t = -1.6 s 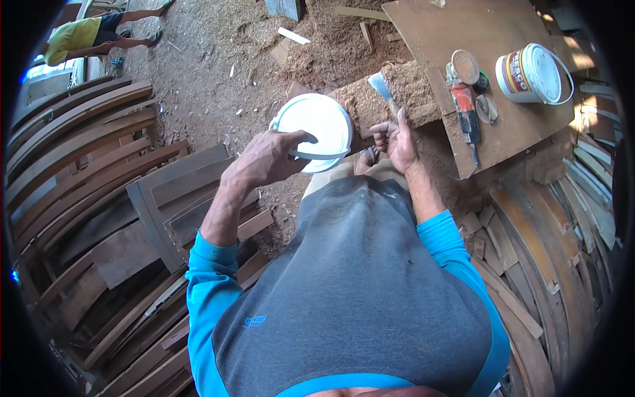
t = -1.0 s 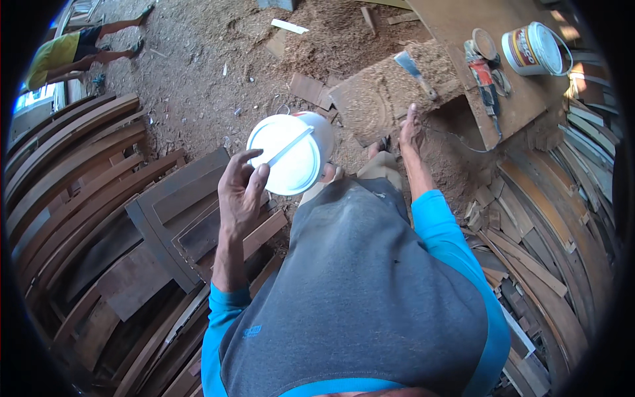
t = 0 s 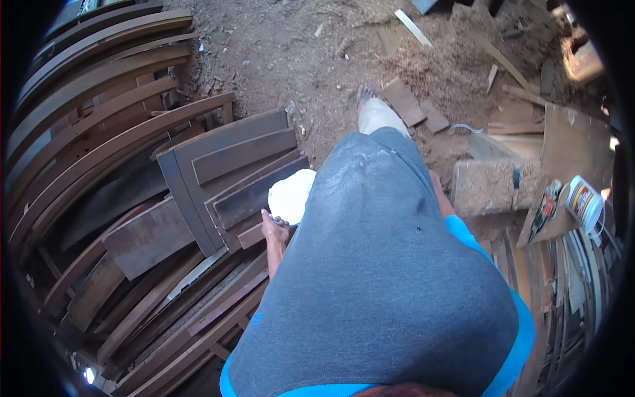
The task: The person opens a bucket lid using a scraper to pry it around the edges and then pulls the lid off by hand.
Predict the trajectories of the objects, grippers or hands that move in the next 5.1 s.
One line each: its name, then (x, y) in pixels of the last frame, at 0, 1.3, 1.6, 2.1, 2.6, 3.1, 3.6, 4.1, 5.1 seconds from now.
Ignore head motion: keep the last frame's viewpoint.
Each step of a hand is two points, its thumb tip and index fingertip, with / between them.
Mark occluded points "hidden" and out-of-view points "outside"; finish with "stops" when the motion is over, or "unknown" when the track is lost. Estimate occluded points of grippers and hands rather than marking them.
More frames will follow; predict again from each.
white lidded plastic bucket with red label: (293, 197) outside hidden hidden hidden hidden hidden hidden hidden
left hand: (262, 211)/(272, 217) outside unknown
right hand: (419, 169)/(423, 174) outside unknown

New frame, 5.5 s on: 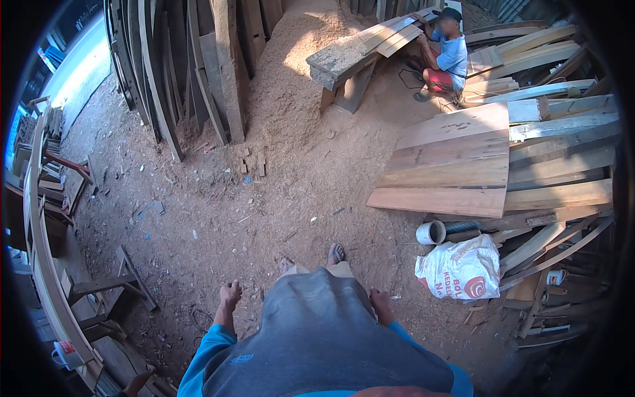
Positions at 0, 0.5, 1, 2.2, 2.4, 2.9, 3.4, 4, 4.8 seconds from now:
left hand: (237, 281)/(238, 284) (238, 315)/(257, 334) (248, 339)/(279, 342) (240, 343)/(266, 341) (242, 337)/(270, 338) (234, 332)/(261, 331) (204, 303)/(224, 303) (256, 228)/(272, 218) (299, 207)/(317, 202)
right hand: (371, 287)/(370, 294) (390, 253)/(387, 258) (379, 229)/(376, 239) (378, 240)/(374, 251) (380, 243)/(375, 253) (384, 248)/(379, 257) (386, 254)/(380, 261) (390, 300)/(378, 304) (409, 285)/(399, 290)

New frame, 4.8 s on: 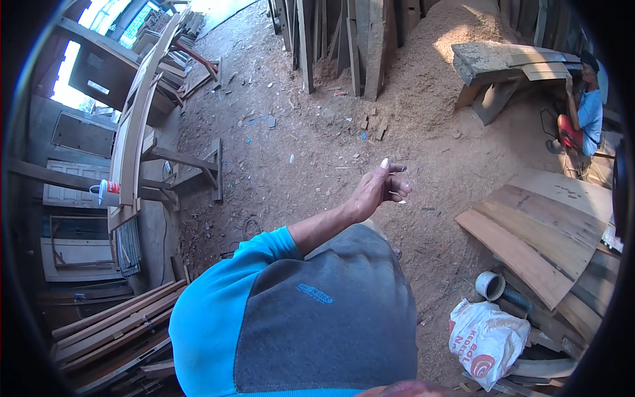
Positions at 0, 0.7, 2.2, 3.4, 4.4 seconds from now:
left hand: (383, 161)/(404, 169) (312, 161)/(308, 160) (317, 185)/(313, 190) (316, 182)/(313, 186) (357, 243)/(351, 239)
right hand: (436, 313)/(425, 312) (419, 231)/(414, 240) (406, 277)/(400, 279) (380, 289)/(375, 294) (351, 354)/(346, 348)

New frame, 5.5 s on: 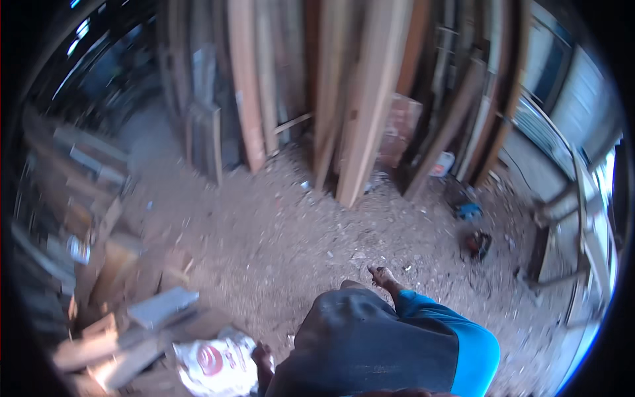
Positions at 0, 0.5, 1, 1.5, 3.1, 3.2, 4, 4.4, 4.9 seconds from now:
left hand: (253, 340)/(259, 339) (262, 297)/(267, 301) (312, 309)/(309, 313) (391, 262)/(385, 265) (441, 247)/(437, 244) (441, 248)/(437, 244) (445, 231)/(440, 229) (454, 239)/(450, 237) (448, 243)/(443, 242)
right hand: (364, 268)/(370, 272) (406, 317)/(405, 322) (435, 347)/(431, 352) (478, 334)/(463, 336) (351, 335)/(348, 321) (346, 336)/(345, 322) (380, 334)/(371, 322) (381, 325)/(372, 312) (373, 330)/(364, 317)

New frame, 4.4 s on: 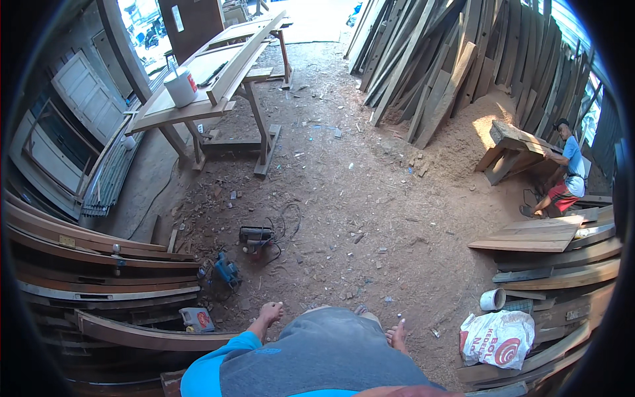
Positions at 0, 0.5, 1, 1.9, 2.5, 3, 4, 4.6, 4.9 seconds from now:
left hand: (282, 303)/(283, 308) (288, 304)/(289, 309) (290, 305)/(291, 310) (292, 305)/(292, 310) (292, 302)/(289, 306) (295, 296)/(291, 299) stops
right hand: (405, 318)/(392, 326) (413, 320)/(400, 328) (414, 319)/(401, 326) (411, 325)/(397, 332) (407, 330)/(395, 340) stops

